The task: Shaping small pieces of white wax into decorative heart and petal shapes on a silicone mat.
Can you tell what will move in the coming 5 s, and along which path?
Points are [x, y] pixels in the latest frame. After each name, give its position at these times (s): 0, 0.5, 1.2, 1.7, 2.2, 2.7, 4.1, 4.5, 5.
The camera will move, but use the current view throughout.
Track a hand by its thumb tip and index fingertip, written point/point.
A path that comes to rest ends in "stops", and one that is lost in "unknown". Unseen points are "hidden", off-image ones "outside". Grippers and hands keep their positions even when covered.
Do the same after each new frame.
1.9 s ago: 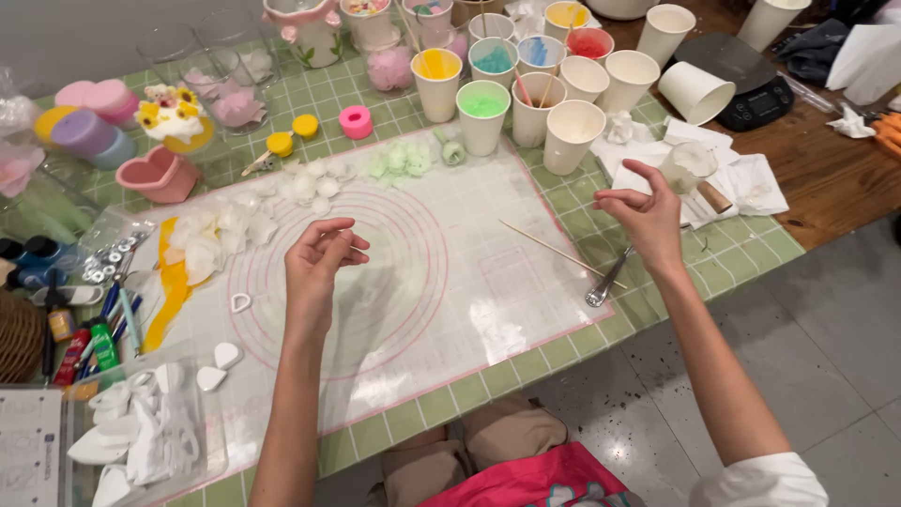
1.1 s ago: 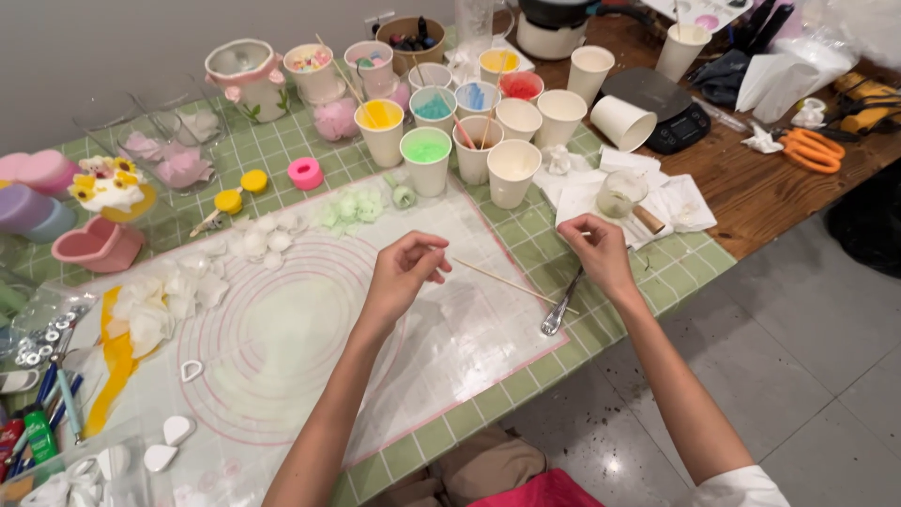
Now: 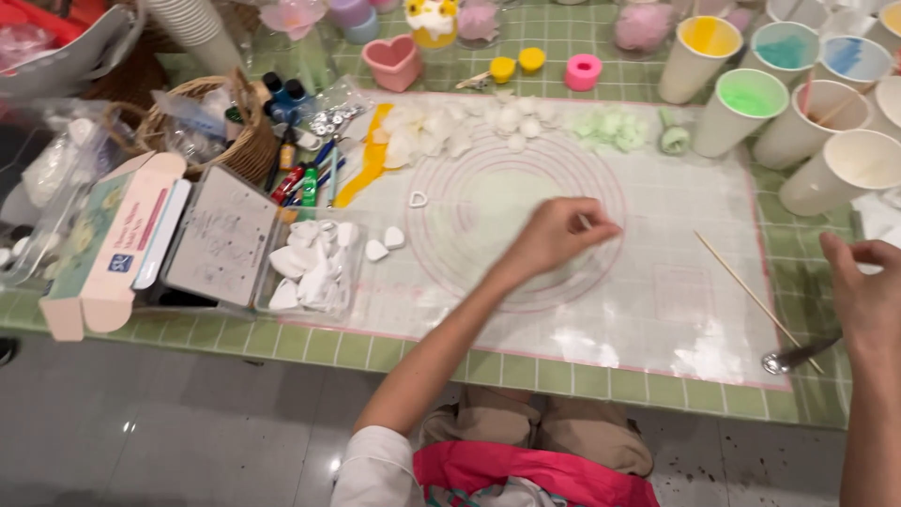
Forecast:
white petal-shaped ring cutter: [418, 199] [415, 196] [445, 169] [572, 231] [583, 238] [584, 240] [583, 239] [583, 240] hidden
left hand: [613, 232]/[604, 232] [408, 204]/[411, 193] [444, 181]/[441, 165] [573, 240]/[575, 221] [586, 244]/[584, 226] [585, 239]/[581, 222] [586, 231]/[577, 231] [579, 238]/[577, 227] [590, 228]/[598, 226]
right hand: [830, 259]/[844, 260] [646, 187]/[638, 178] [672, 185]/[660, 184] [634, 204]/[631, 194] [613, 219]/[608, 216] [600, 236]/[596, 224] [596, 234]/[592, 225] [599, 246]/[608, 197] [581, 280]/[600, 219]

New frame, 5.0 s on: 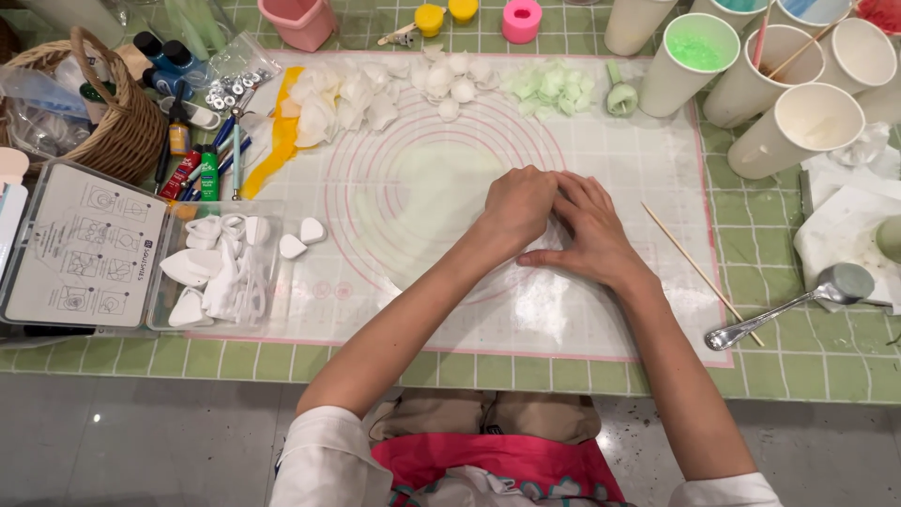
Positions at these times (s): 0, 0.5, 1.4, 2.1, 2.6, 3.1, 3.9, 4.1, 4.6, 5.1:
white petal-shaped ring cutter: hidden hidden [439, 229] [414, 266] [427, 267] [434, 232] [432, 225] [422, 227] [369, 227] [283, 234]
thin pale wax petal: hidden hidden hidden hidden hidden hidden hidden [430, 227] [411, 228] [268, 213]
left hand: [531, 207]/[540, 203] [528, 215]/[535, 198] [430, 230]/[434, 217] [404, 276]/[393, 257] [418, 274]/[415, 258] [422, 241]/[426, 242] [430, 236]/[430, 230] [416, 234]/[425, 213] [357, 225]/[374, 213] [238, 214]/[270, 218]
right hand: [523, 269]/[540, 199] [523, 272]/[541, 189] [444, 250]/[435, 213] [427, 269]/[411, 249] [440, 274]/[426, 249] [435, 254]/[429, 219] [447, 237]/[440, 217] [440, 235]/[433, 220] [424, 230]/[417, 223] [286, 221]/[278, 208]

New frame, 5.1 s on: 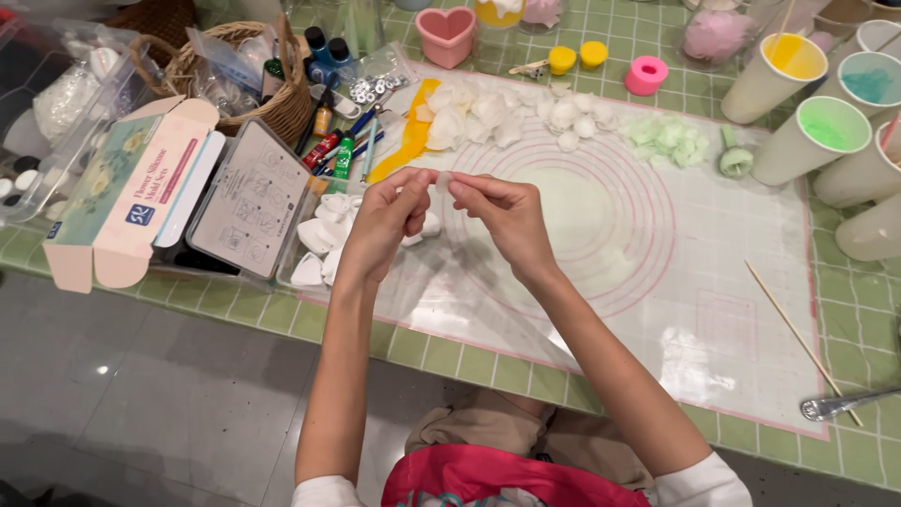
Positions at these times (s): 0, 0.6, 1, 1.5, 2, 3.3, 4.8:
white petal-shaped ring cutter: [446, 203] [353, 189] [358, 189] [450, 199] [557, 201] [571, 197] hidden
white concave petal mold half: [431, 224] [426, 225] [443, 184] [494, 197] [576, 218] [605, 213] [652, 207]
white convex petal mold half: [411, 238] [411, 238] [411, 238] [411, 238] [411, 238] [411, 238] [655, 200]
thin pale wax petal: [443, 180] [463, 187] [476, 192] [491, 197] [576, 218] hidden hidden
left hand: [422, 174]/[441, 185] [385, 180]/[387, 185] [389, 182]/[391, 186] [484, 198]/[486, 199] [579, 216]/[567, 212] [602, 208]/[589, 202] [653, 221]/[666, 186]
right hand: [459, 190]/[450, 178] [431, 239]/[414, 216] [464, 174]/[445, 171] [512, 198]/[485, 184] [593, 223]/[570, 196] [617, 220]/[600, 195] [664, 216]/[658, 188]

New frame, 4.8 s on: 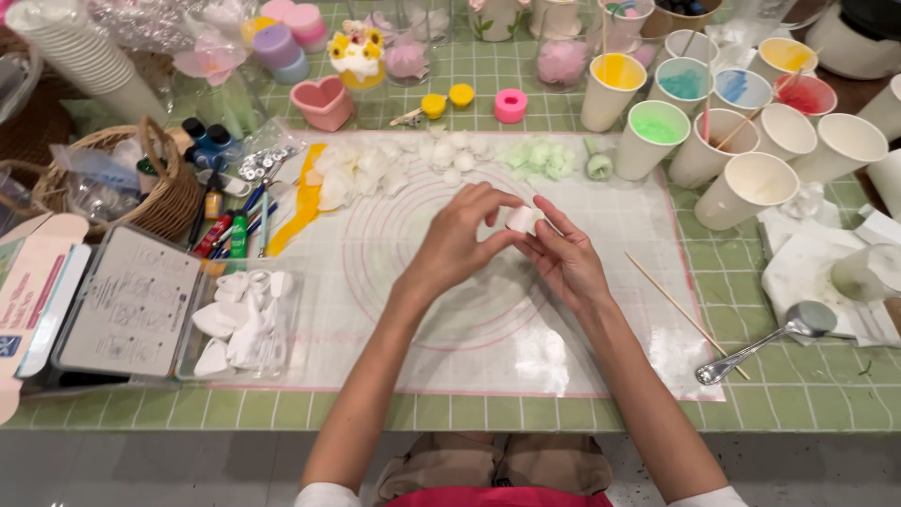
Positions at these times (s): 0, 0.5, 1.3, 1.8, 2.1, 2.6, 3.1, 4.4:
white concave petal mold half: [534, 220] [540, 222] [549, 224] [558, 232] [556, 234] [554, 237] [539, 239] hidden
white convex petal mold half: [518, 218] [528, 216] [544, 218] [554, 219] [553, 226] [551, 230] [540, 227] [538, 235]
left hand: [517, 239]/[518, 205] [531, 234]/[527, 204] [537, 241]/[539, 216] [562, 254]/[544, 202] [566, 242]/[550, 217] [557, 239]/[548, 231] [546, 241]/[544, 222] [540, 234]/[533, 241]
right hand: [544, 227]/[535, 202] [557, 221]/[541, 202] [543, 231]/[544, 203] [555, 241]/[556, 209] [561, 239]/[552, 217] [564, 243]/[551, 221] [549, 257]/[553, 191] [548, 239]/[533, 223]

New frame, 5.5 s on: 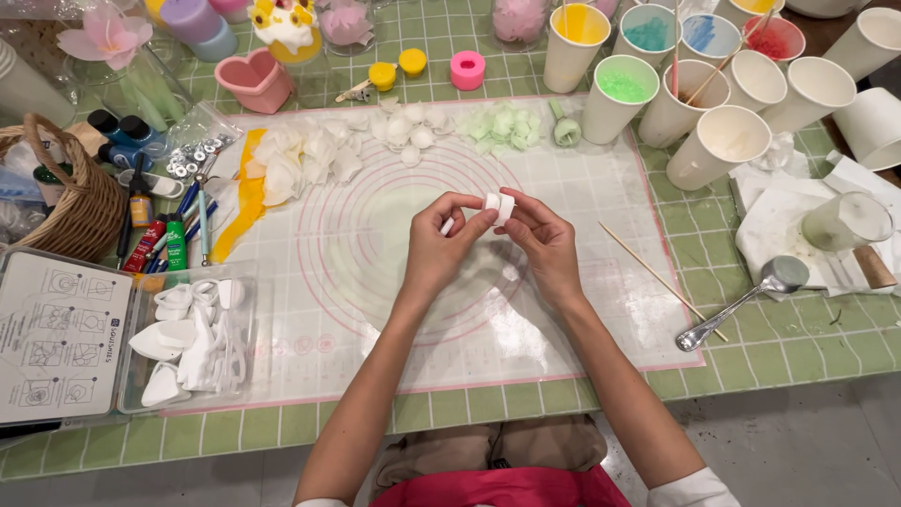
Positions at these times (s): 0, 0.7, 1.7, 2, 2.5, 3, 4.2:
white concave petal mold half: [505, 210] [595, 182] [560, 203] [554, 200] [548, 201] [536, 233] [547, 233]
white convex petal mold half: [493, 204] [573, 335] [565, 336] stops
thin pale wax petal: hidden [596, 180] [553, 203] [544, 203] [541, 202] hidden [515, 209]
left hand: [490, 214]/[484, 210] [566, 358]/[572, 318] [544, 209]/[546, 193] [549, 222]/[539, 194] [530, 205]/[527, 202] [514, 202]/[512, 200] [510, 204]/[504, 210]
right hand: [506, 219]/[502, 191] [618, 188]/[587, 168] [566, 208]/[549, 202] [556, 211]/[548, 206] [552, 207]/[539, 193] [540, 203]/[516, 210] [521, 221]/[521, 209]

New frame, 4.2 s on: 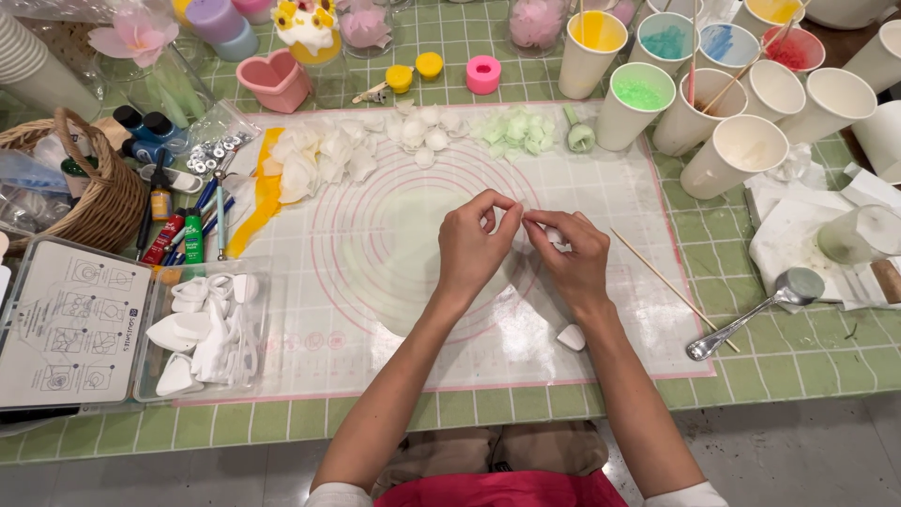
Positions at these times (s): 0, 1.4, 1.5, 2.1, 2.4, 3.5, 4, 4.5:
white concave petal mold half: [555, 237] hidden hidden hidden [566, 219] [598, 214] [602, 207] [579, 211]
thin pale wax petal: [524, 211] [529, 205] [529, 207] [491, 169] [535, 191] [531, 168] [534, 175] [538, 183]
left hand: [519, 207]/[512, 212] [517, 203]/[513, 205] [519, 208]/[514, 208] [484, 170]/[488, 176] [522, 189]/[531, 197] [529, 167]/[526, 164] [521, 156]/[519, 148] [498, 273]/[498, 229]
right hand: [529, 224]/[530, 212] [531, 219]/[536, 210] [531, 219]/[536, 209] [552, 200]/[544, 183] [538, 207]/[542, 185] [612, 197]/[603, 185] [625, 202]/[605, 178] [599, 197]/[577, 184]

